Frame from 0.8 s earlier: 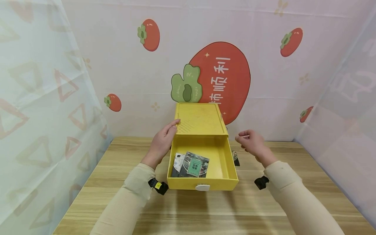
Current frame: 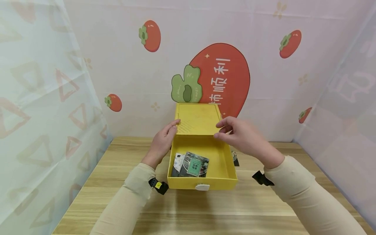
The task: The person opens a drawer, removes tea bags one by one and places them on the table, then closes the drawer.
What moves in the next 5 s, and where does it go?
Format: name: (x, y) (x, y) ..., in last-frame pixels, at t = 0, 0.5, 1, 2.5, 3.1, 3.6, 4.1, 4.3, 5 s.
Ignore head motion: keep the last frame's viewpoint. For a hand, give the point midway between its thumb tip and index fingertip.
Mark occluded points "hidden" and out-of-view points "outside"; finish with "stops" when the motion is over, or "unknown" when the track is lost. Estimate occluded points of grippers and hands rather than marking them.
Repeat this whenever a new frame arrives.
dark tea bag with green label: (194, 166) (194, 166) (194, 166) (194, 166) (192, 168) (191, 168) (193, 163) (194, 158) (205, 138)
right hand: (214, 133) (201, 152) (198, 161) (199, 165) (199, 171) (198, 172) (200, 164) (201, 159) (212, 138)

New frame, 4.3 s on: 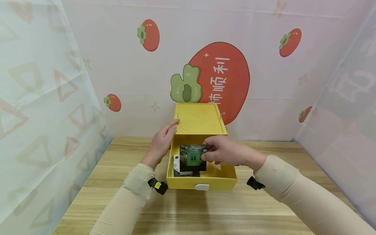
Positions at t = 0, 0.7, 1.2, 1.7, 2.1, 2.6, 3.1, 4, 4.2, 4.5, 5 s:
dark tea bag with green label: (193, 158) (205, 138) (218, 129) (232, 124) (241, 122) (243, 129) (244, 140) (247, 153) (248, 154) (247, 156) (246, 157)
right hand: (201, 159) (212, 138) (223, 126) (236, 123) (245, 124) (247, 133) (248, 142) (251, 157) (252, 160) (251, 162) (252, 166)

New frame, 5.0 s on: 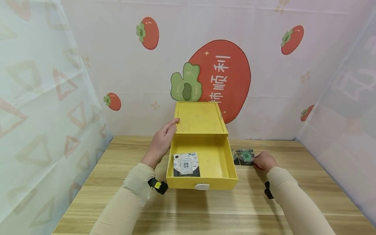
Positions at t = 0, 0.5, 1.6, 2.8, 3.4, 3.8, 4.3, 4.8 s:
right hand: (253, 165) (253, 165) (254, 166) (247, 131) (221, 127) (205, 140) (191, 154) (186, 160)

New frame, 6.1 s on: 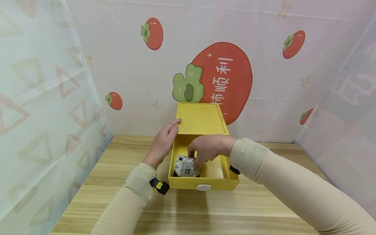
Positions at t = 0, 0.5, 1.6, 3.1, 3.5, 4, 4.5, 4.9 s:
white and black tea bag: (187, 168) (188, 168) (196, 148) (241, 111) (249, 116) (253, 124) (254, 132) (258, 140)
right hand: (190, 167) (191, 167) (203, 148) (243, 113) (251, 116) (255, 124) (256, 135) (263, 144)

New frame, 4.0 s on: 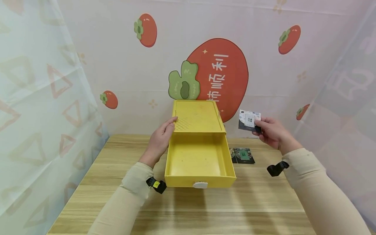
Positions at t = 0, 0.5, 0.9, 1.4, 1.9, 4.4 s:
white and black tea bag: (250, 121) (251, 129) (255, 137) (261, 146) (263, 154) (261, 155)
right hand: (251, 121) (253, 132) (259, 141) (267, 151) (269, 158) (270, 160)

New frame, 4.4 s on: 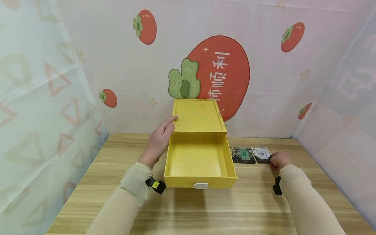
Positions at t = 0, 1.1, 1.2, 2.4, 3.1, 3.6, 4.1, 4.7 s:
right hand: (271, 160) (273, 152) (271, 149) (240, 129) (221, 148) (207, 172) (195, 187) (199, 185)

